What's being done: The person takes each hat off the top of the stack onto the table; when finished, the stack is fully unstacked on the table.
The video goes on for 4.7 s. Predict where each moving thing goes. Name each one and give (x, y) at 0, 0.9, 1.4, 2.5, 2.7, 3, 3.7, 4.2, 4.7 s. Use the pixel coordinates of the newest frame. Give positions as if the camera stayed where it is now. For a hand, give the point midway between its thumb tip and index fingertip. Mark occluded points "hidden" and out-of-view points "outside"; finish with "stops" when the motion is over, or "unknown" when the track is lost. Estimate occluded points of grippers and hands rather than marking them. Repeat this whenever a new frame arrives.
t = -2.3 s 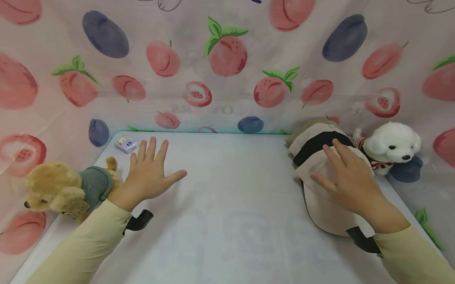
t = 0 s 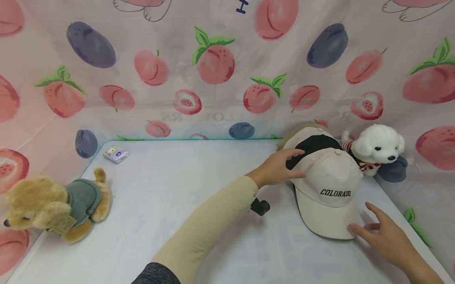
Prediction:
cream COLORADO baseball cap: (327, 192) (327, 192) (329, 192) (333, 197) (330, 196) (323, 193) (308, 188) (295, 186) (278, 186)
left hand: (306, 164) (313, 162) (312, 165) (323, 165) (320, 162) (312, 159) (293, 154) (280, 152) (265, 150)
right hand: (359, 211) (352, 212) (351, 213) (356, 214) (353, 214) (348, 212) (333, 207) (322, 207) (304, 205)

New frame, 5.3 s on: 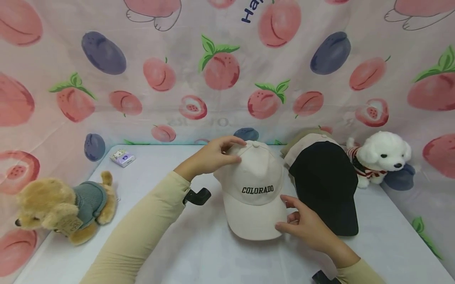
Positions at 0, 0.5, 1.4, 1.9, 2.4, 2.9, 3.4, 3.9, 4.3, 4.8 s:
cream COLORADO baseball cap: (253, 189) (235, 185) (206, 178) (190, 178) (177, 177) (170, 175) (166, 176) (164, 173) (166, 172) (168, 167)
left hand: (245, 152) (224, 150) (194, 143) (177, 142) (164, 141) (158, 138) (155, 138) (154, 139) (155, 139) (159, 136)
right hand: (278, 210) (262, 204) (232, 196) (217, 197) (204, 196) (195, 196) (189, 195) (186, 192) (186, 190) (187, 188)

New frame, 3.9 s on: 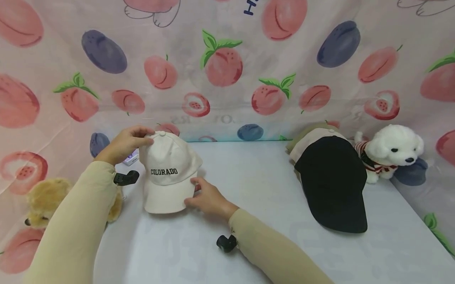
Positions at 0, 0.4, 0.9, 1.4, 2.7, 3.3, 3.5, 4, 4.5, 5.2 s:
cream COLORADO baseball cap: (168, 171) (170, 170) (172, 165) (174, 161) (175, 155) stops
left hand: (156, 137) (158, 138) (162, 135) (164, 133) (166, 136) (168, 133) (168, 134) (164, 134) (161, 132) (198, 138)
right hand: (190, 190) (190, 188) (191, 186) (191, 183) (186, 180) (185, 182) (183, 185) (181, 185) (186, 182) (235, 176)

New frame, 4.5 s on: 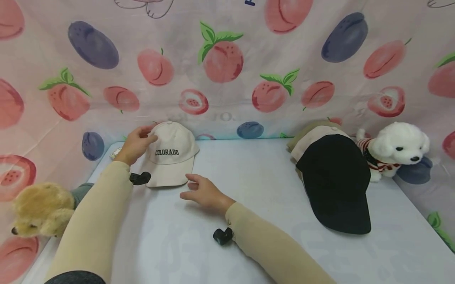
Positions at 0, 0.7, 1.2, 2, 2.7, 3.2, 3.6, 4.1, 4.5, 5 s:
left hand: (157, 131) (196, 138) (233, 160) (275, 169) (298, 168) (312, 163) (317, 160) (319, 160) (323, 164) (330, 164)
right hand: (185, 184) (236, 178) (279, 176) (345, 182) (366, 194) (364, 199) (363, 200) (361, 200) (365, 199) (366, 199)

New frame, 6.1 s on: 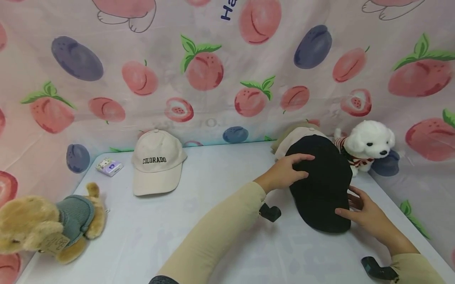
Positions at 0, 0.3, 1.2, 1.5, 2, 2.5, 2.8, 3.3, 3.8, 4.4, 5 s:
plain black baseball cap: (320, 182) (320, 184) (318, 184) (313, 183) (301, 177) (283, 173) (272, 173) (257, 171) (244, 171) (228, 175) (213, 177)
left hand: (312, 166) (312, 166) (305, 161) (297, 159) (282, 153) (263, 148) (253, 148) (239, 147) (225, 148) (209, 151) (193, 153)
right hand: (343, 196) (344, 196) (341, 192) (335, 189) (323, 182) (305, 178) (295, 179) (280, 178) (265, 178) (250, 181) (234, 182)

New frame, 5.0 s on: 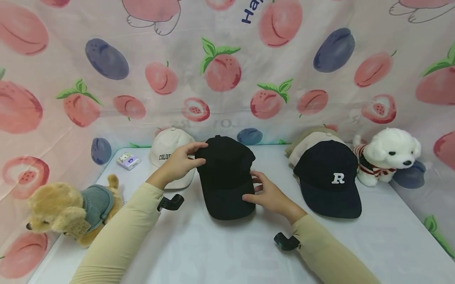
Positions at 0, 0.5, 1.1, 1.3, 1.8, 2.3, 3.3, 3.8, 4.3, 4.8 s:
plain black baseball cap: (225, 177) (218, 176) (216, 172) (215, 171) (216, 168) (216, 165) (216, 160) (216, 158) (215, 157) (212, 156)
left hand: (208, 152) (199, 152) (197, 149) (198, 148) (200, 145) (200, 143) (201, 139) stops
right hand: (247, 183) (238, 183) (234, 180) (233, 179) (233, 176) (231, 174) (229, 169) (229, 167) (228, 166) (226, 166)

